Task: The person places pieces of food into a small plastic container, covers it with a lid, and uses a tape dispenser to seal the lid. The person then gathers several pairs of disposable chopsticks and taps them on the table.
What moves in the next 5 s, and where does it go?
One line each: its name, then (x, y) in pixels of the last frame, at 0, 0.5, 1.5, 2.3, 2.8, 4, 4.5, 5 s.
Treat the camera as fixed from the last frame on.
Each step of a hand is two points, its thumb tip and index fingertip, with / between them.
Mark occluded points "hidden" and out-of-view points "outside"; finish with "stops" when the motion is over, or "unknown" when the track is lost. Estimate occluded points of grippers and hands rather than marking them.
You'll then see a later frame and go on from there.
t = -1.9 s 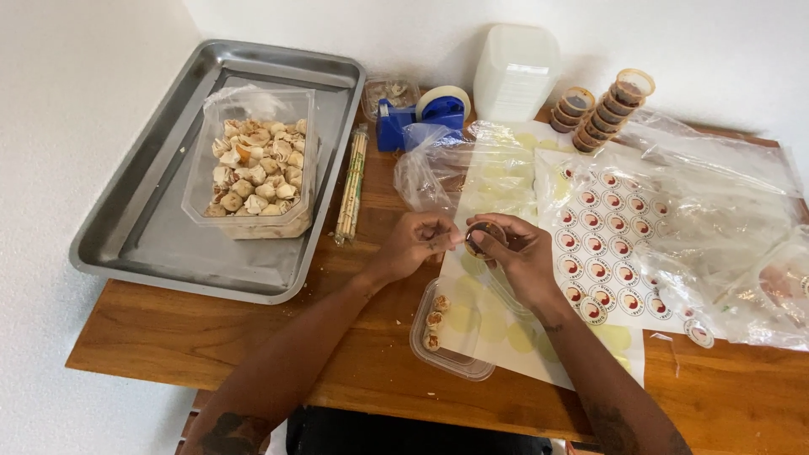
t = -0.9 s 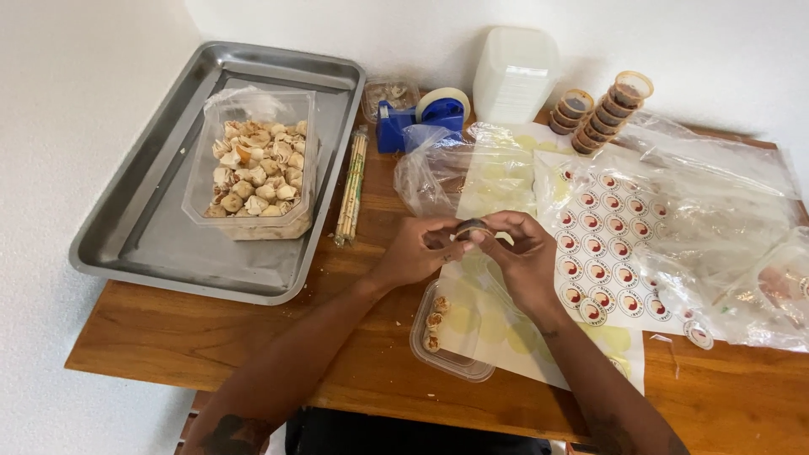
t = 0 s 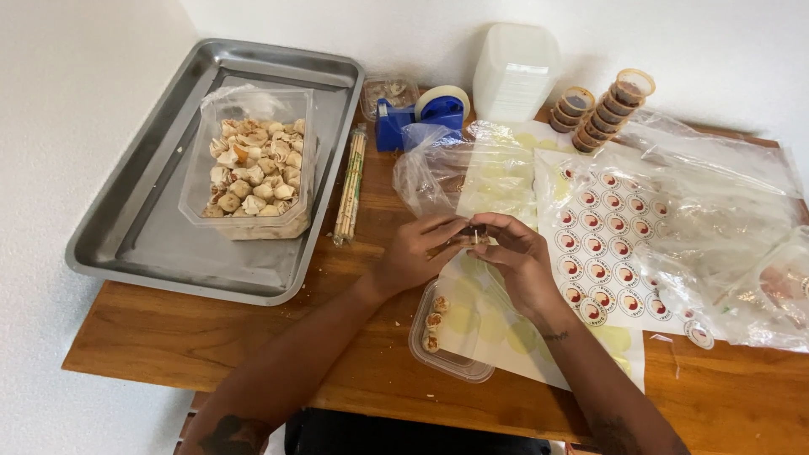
small cup of dark sauce: (477, 235) (475, 237) (477, 237) (465, 245) (493, 233) (478, 259) (468, 275) (465, 276)
small clear container with dumplings: (451, 331) (451, 331) (451, 331) (451, 331) (451, 331) (455, 269) stops
left hand: (464, 239)/(473, 221) (465, 241)/(474, 226) (468, 244)/(474, 226) (467, 250)/(467, 236) (466, 292)/(464, 275) (457, 234)/(462, 229) (454, 229)/(457, 223) (454, 229)/(455, 222)
right hand: (475, 251)/(474, 218) (484, 256)/(478, 210) (480, 251)/(482, 217) (469, 240)/(471, 229) (498, 221)/(506, 211) (477, 246)/(479, 239) (469, 255)/(463, 251) (467, 260)/(458, 248)

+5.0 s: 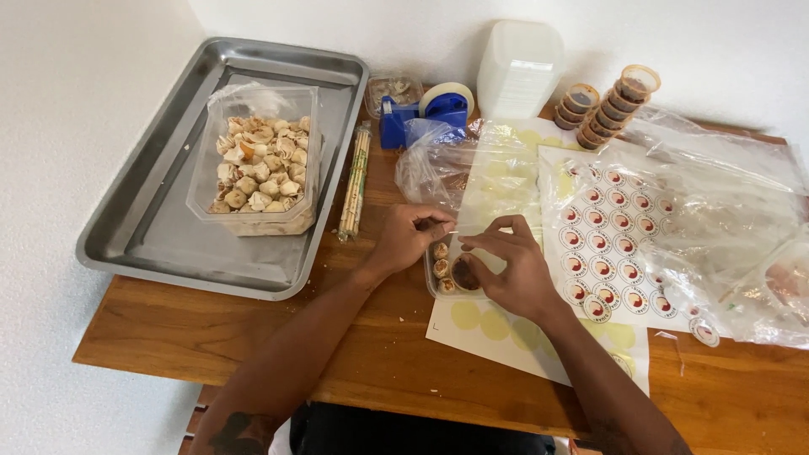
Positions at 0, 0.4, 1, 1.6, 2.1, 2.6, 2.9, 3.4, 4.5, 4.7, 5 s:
small cup of dark sauce: (468, 272) (463, 275) (468, 280) (467, 281) (470, 265) (469, 281) (467, 289) (473, 263) (470, 249) stops
small clear container with dumplings: (458, 262) (454, 265) (457, 267) (457, 267) (458, 263) (458, 268) (459, 279) (464, 258) (462, 250) stops
clear plastic lid: (520, 279) (520, 279) (520, 279) (520, 279) (520, 279) (520, 279) (522, 270) (545, 231) (476, 263) (465, 252) (461, 243)
left hand: (457, 225)/(458, 218) (457, 223)/(461, 222) (462, 227)/(461, 228) (450, 220)/(457, 225) (454, 224)/(456, 229) (451, 227)/(447, 235) (453, 240)/(437, 243) (443, 225)/(429, 233) (449, 231)/(454, 195) (443, 226)/(444, 190) (436, 217)/(434, 182)
right hand: (470, 256)/(461, 244) (450, 286)/(444, 282) (458, 252)/(455, 243) (463, 272)/(467, 257) (464, 279)/(465, 261) (519, 224)/(531, 230) (498, 263)/(513, 226) (525, 228)/(558, 193) (449, 291)/(509, 269) (447, 291)/(498, 264) (449, 281)/(483, 215)

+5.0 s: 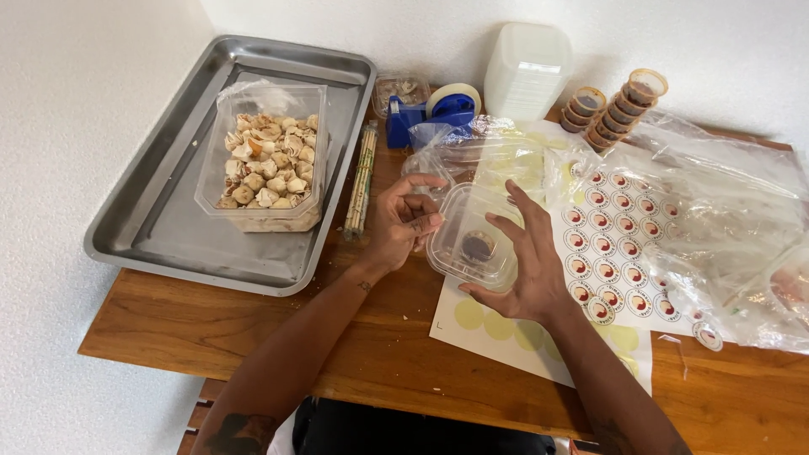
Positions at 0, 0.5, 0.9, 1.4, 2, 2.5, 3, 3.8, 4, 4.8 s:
small cup of dark sauce: (477, 246) (477, 246) (477, 246) (478, 248) (479, 257) (475, 259) (477, 262) (476, 271) (471, 264) (466, 258)
small clear container with dumplings: (470, 248) (470, 248) (472, 249) (471, 251) (469, 266) (466, 268) (471, 269) (471, 277) (466, 271) (458, 264)
clear plastic lid: (475, 238) (481, 241) (481, 245) (474, 247) (467, 264) (466, 267) (471, 268) (471, 275) (467, 268) (456, 261)
left hand: (443, 216)/(441, 181) (436, 206)/(448, 206) (442, 218)/(459, 198) (445, 212)/(460, 199) (461, 226)/(463, 233) (474, 218)/(477, 226) (471, 222)/(470, 227) (467, 231)/(463, 241) (468, 219)/(464, 230) (454, 217)/(454, 226)
right hand: (455, 279)/(490, 214) (474, 290)/(486, 214) (468, 290)/(475, 224) (465, 288)/(467, 225) (459, 301)/(461, 235) (455, 303)/(461, 238) (502, 225)/(489, 228) (505, 235)/(502, 255) (511, 232)/(507, 254) (505, 232)/(486, 248)

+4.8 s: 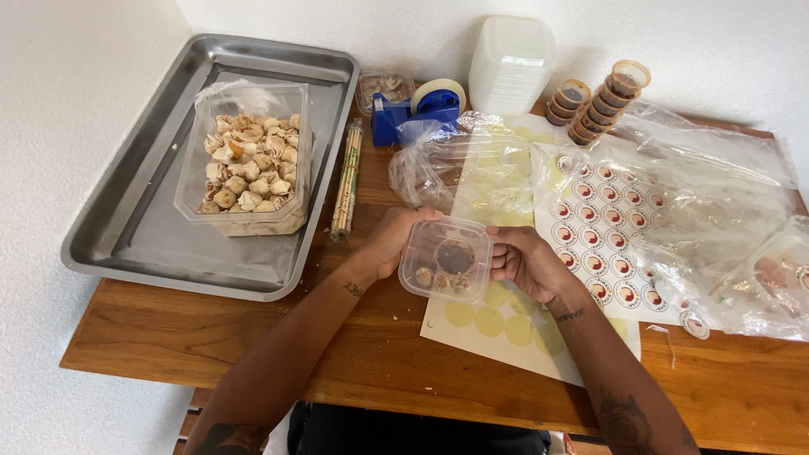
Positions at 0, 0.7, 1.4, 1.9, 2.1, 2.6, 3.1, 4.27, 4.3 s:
small cup of dark sauce: (454, 257) (445, 241) (443, 271) (439, 269) (437, 269) (439, 270) (439, 269) (434, 231) (434, 229)
small clear container with dumplings: (446, 263) (443, 247) (458, 272) (457, 269) (457, 270) (456, 272) (457, 270) (448, 226) (449, 224)
clear plastic lid: (445, 259) (443, 243) (458, 269) (457, 267) (457, 268) (456, 269) (457, 268) (448, 221) (449, 221)
left hand: (442, 215)/(442, 224) (434, 204)/(434, 213) (461, 222)/(465, 224) (457, 222)/(464, 234) (456, 220)/(462, 236) (459, 224)/(459, 244) (458, 221)/(457, 237) (419, 189)/(425, 204) (417, 188)/(423, 204)
right hand: (494, 229)/(475, 245) (489, 226)/(465, 222) (468, 225)/(464, 249) (463, 218)/(466, 256) (467, 216)/(468, 256) (464, 220)/(463, 260) (470, 226)/(466, 254) (474, 233)/(472, 203) (478, 228)/(474, 202)

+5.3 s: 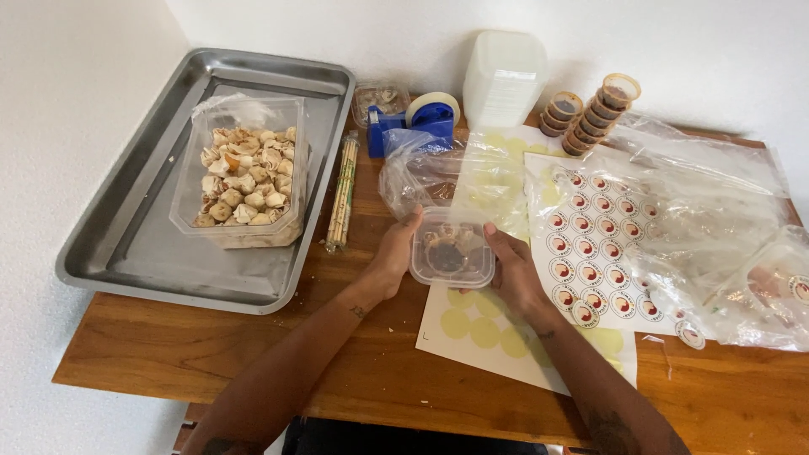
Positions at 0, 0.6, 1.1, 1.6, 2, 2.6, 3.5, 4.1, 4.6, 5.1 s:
small cup of dark sauce: (445, 258) (445, 263) (464, 263) (464, 272) (462, 275) (461, 279) stops
small clear container with dumplings: (451, 250) (452, 256) (459, 253) (457, 269) (456, 272) (471, 264) (464, 273) stops
clear plastic lid: (451, 248) (452, 253) (459, 249) (457, 267) (456, 269) (471, 260) (465, 271) stops
round red and white logo sticker: (584, 313) (584, 313) (584, 313) (584, 313) (584, 313) (584, 313) (584, 313) (583, 318) (481, 268) (462, 272)
left hand: (429, 209)/(431, 205) (414, 213)/(422, 226) (440, 217)/(443, 218) (432, 213)/(425, 215) (437, 224)/(438, 223) (467, 265)/(475, 233) (473, 265)/(479, 236) (467, 260)/(470, 232) (432, 222)/(447, 215) (440, 231)/(458, 221)
right hand: (477, 217)/(453, 238) (483, 225)/(459, 246) (502, 214)/(469, 234) (490, 222)/(452, 242) (487, 226)/(467, 239) (478, 254)/(473, 240) (623, 211)/(608, 203) (585, 319)/(589, 317) (494, 263)/(479, 245) (468, 265)/(477, 235)

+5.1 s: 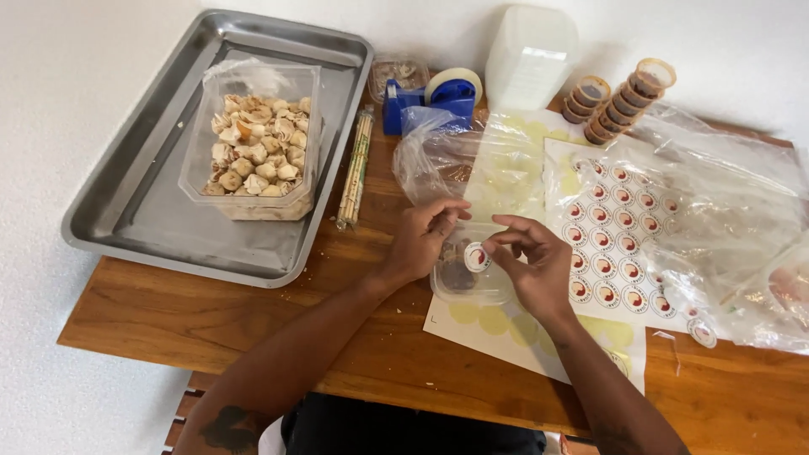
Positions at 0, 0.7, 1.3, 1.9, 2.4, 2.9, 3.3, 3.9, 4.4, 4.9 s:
small cup of dark sauce: (458, 277) (455, 278) (457, 278) (457, 280) (457, 277) (456, 264) (452, 266) (456, 264) (481, 257) (480, 261)
small clear container with dumplings: (470, 265) (467, 269) (469, 268) (468, 268) (468, 266) (468, 255) (466, 254) (468, 255) (484, 244) (482, 246)
clear plastic lid: (470, 263) (467, 266) (469, 265) (468, 266) (468, 264) (468, 252) (466, 250) (468, 251) (485, 239) (483, 241)
round red and white logo sticker: (477, 257) (475, 267) (477, 265) (478, 266) (477, 262) (472, 250) (466, 247) (474, 247) (490, 236) (488, 241)
left hand: (454, 213)/(473, 204) (457, 215)/(480, 210) (471, 239)/(484, 214) (471, 257)/(489, 218) (472, 259)/(483, 213) (468, 248)/(462, 186) (461, 239)/(447, 183) (463, 241)/(461, 198) (489, 249)/(475, 198) (492, 253)/(483, 205)
right hand: (481, 249)/(493, 219) (481, 253)/(481, 239) (478, 255)/(477, 240) (479, 257)/(478, 240) (476, 254)/(478, 231) (502, 223)/(496, 241) (468, 241)/(485, 219) (453, 248)/(476, 217) (483, 236)/(502, 208) (503, 228)/(510, 210)

